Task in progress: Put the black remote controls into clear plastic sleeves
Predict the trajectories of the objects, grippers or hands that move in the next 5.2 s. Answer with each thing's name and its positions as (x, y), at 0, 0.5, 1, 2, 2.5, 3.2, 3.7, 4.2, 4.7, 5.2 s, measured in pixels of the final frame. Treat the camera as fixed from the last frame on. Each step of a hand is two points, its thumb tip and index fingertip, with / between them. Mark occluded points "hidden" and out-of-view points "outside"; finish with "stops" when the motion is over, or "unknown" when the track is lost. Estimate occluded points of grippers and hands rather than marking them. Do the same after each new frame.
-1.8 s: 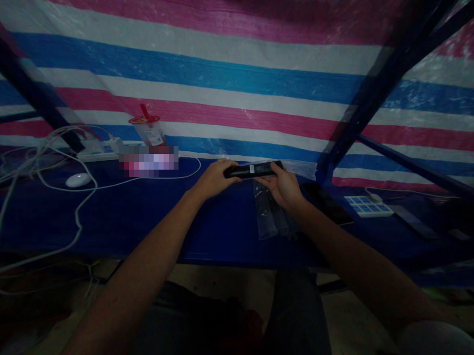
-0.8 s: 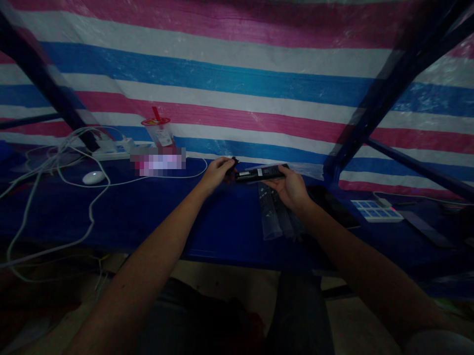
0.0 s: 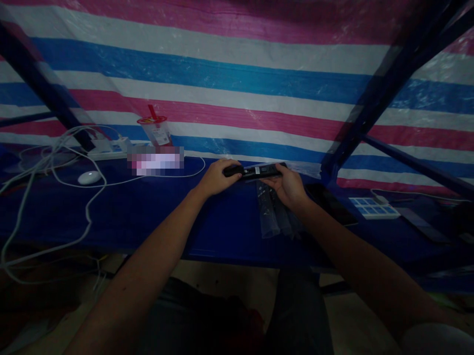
black remote control: (260, 171) (260, 171) (259, 171) (259, 170) (259, 170) (221, 161) (218, 160) (222, 159) (223, 160) (240, 163)
left hand: (240, 176)/(242, 168) (242, 174)/(245, 166) (245, 180)/(250, 169) (238, 173)/(241, 172) (238, 172)/(239, 171) (207, 160)/(206, 157) (201, 158)/(200, 157) (206, 154)/(204, 153) (205, 156)/(205, 154) (224, 159)/(224, 160)
right hand: (276, 165)/(275, 163) (276, 164)/(275, 162) (275, 165)/(276, 162) (274, 164)/(277, 161) (273, 164)/(277, 161) (286, 159)/(285, 157) (282, 161)/(282, 158) (282, 162)/(284, 157) (281, 163)/(282, 158) (277, 163)/(279, 157)

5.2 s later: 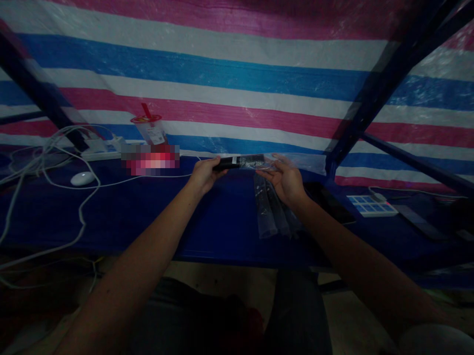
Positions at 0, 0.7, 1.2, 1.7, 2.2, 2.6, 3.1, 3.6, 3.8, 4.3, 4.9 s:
black remote control: (236, 162) (250, 164) (261, 162) (264, 163) (269, 162) (268, 164) (268, 160) (257, 155) (258, 155) (243, 171) (214, 192)
clear plastic sleeve: (284, 163) (283, 159) (279, 158) (277, 158) (278, 156) (274, 160) (268, 160) (256, 158) (257, 158) (241, 177) (213, 196)
left hand: (220, 158)/(220, 159) (230, 161)/(234, 165) (236, 161)/(242, 164) (240, 170)/(246, 156) (244, 174)/(245, 163) (245, 177)/(244, 166) (246, 178)/(237, 180) (250, 189)/(262, 172) (251, 187)/(263, 169) (241, 169)/(235, 158) (224, 183)/(221, 179)
right hand: (273, 162)/(276, 156) (263, 166)/(271, 157) (259, 167)/(266, 163) (261, 165)/(264, 161) (270, 157)/(269, 159) (270, 159)/(271, 160) (259, 166)/(263, 164) (250, 179)/(248, 170) (250, 178)/(250, 169) (239, 191)/(236, 181) (258, 175)/(256, 179)

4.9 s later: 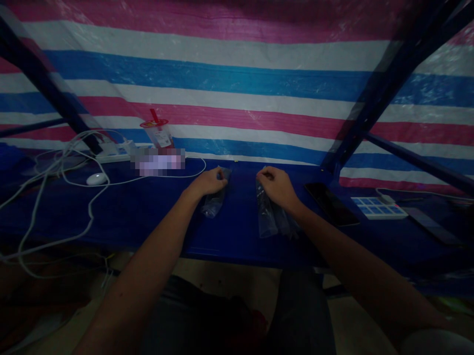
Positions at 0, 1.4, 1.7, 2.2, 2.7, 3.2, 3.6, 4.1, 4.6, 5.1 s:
black remote control: (217, 192) (218, 180) (218, 180) (218, 191) (217, 190) (215, 208) stops
clear plastic sleeve: (216, 196) (217, 182) (217, 182) (216, 194) (216, 192) (215, 212) stops
black remote control: (264, 202) (247, 190) (254, 182) (264, 191) (262, 191) (263, 177) (269, 170) (264, 164) (254, 171) (244, 174)
clear plastic sleeve: (265, 208) (245, 195) (251, 187) (261, 198) (259, 199) (255, 181) (269, 168) (270, 156) (280, 153) (286, 166)
left hand: (226, 183)/(224, 180) (253, 188)/(247, 172) (256, 184)/(258, 167) (206, 203)/(225, 186) (209, 204)/(226, 192) (217, 194)/(218, 185) (260, 192)/(254, 175) (255, 188)/(248, 185) (250, 183)/(244, 182) (249, 187)/(239, 169)
right hand: (259, 176)/(257, 179) (261, 176)/(260, 171) (267, 159)/(268, 162) (270, 167)/(271, 167) (268, 168)/(267, 169) (273, 163)/(276, 163) (293, 146)/(289, 152) (298, 129)/(283, 138) (297, 131)/(288, 141) (288, 158)/(278, 160)

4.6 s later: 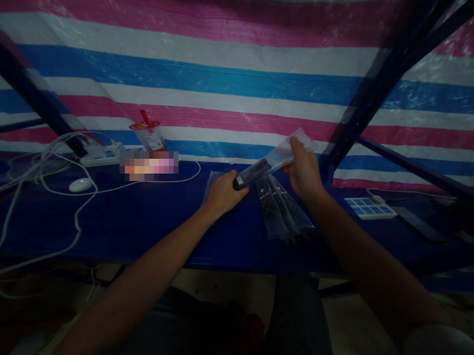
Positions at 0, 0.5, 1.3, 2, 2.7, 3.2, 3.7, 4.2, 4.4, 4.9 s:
black remote control: (250, 176) (242, 178) (244, 178) (258, 175) (258, 176) (257, 176) (259, 175) (257, 176) (258, 175) (262, 174)
clear plastic sleeve: (277, 158) (284, 171) (286, 172) (293, 174) (295, 171) stops
left hand: (246, 187)/(239, 186) (245, 191)/(235, 172) (251, 192)/(238, 178) (247, 180)/(237, 177) (242, 178)/(238, 182) (240, 179)/(238, 182) (244, 174)/(239, 180) (244, 177)/(237, 179) (245, 176)/(239, 179) (245, 183)/(242, 173)
right hand: (293, 136)/(284, 145) (284, 162)/(274, 164) (272, 164)/(262, 170) (268, 170)/(269, 170) (267, 170)/(269, 171) (267, 170)/(270, 171) (269, 169)/(271, 170) (268, 169)/(269, 170) (270, 169)/(270, 169) (271, 168)/(275, 170)

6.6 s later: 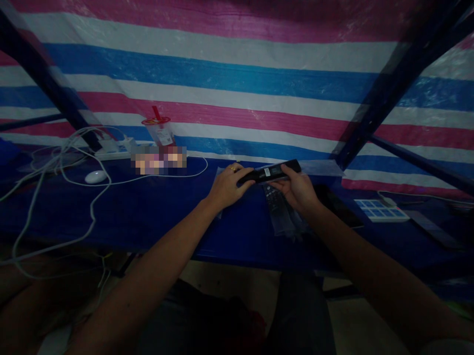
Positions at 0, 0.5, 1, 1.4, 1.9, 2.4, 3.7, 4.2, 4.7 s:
black remote control: (270, 173) (269, 172) (268, 171) (268, 171) (265, 174) (251, 171) (246, 175) (258, 174) (257, 175)
clear plastic sleeve: (306, 170) (305, 172) (306, 169) (304, 170) (302, 172) (299, 172) (292, 174) stops
left hand: (253, 182)/(255, 171) (254, 180)/(257, 170) (247, 175)/(250, 173) (248, 175)/(250, 174) (252, 179)/(249, 171) (243, 182)/(245, 170) (237, 185)/(239, 173) (253, 186)/(249, 172) (246, 172)/(241, 174)
right hand: (280, 165)/(284, 167) (280, 166)/(282, 167) (278, 166)/(281, 167) (278, 166)/(281, 166) (275, 170)/(277, 169) (293, 160)/(283, 164) (278, 166)/(276, 166) (264, 179)/(272, 167) (259, 181)/(267, 168)

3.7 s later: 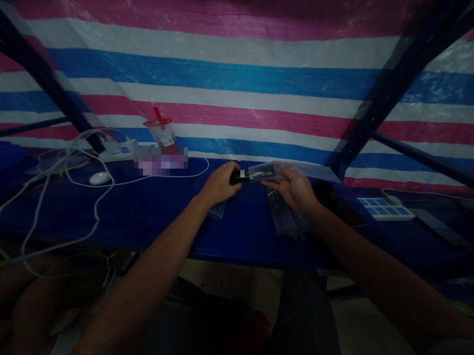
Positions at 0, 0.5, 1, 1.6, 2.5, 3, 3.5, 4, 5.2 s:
black remote control: (247, 175) (260, 173) (259, 174) (263, 171) (270, 173) (249, 182) (236, 183) (232, 188) (232, 182)
clear plastic sleeve: (293, 173) (298, 171) (296, 173) (278, 168) (261, 178) (243, 188) (233, 190) (232, 193) (231, 185)
black remote in clear sleeve: (280, 208) (280, 208) (280, 208) (280, 208) (280, 208) (280, 208) (278, 202) (274, 204) (263, 184)
left hand: (238, 184)/(240, 173) (254, 185)/(251, 171) (247, 171)/(242, 173) (236, 169)/(232, 171) (231, 162)/(228, 165) (251, 182)/(250, 167) (240, 186)/(240, 180) (237, 188)/(236, 179) (269, 199)/(265, 175)
right hand: (279, 165)/(277, 165) (265, 178)/(273, 166) (261, 180)/(268, 167) (273, 168)/(277, 164) (276, 167)/(278, 166) (268, 177)/(268, 166) (269, 187)/(272, 182) (265, 195)/(265, 182) (266, 173)/(270, 159)

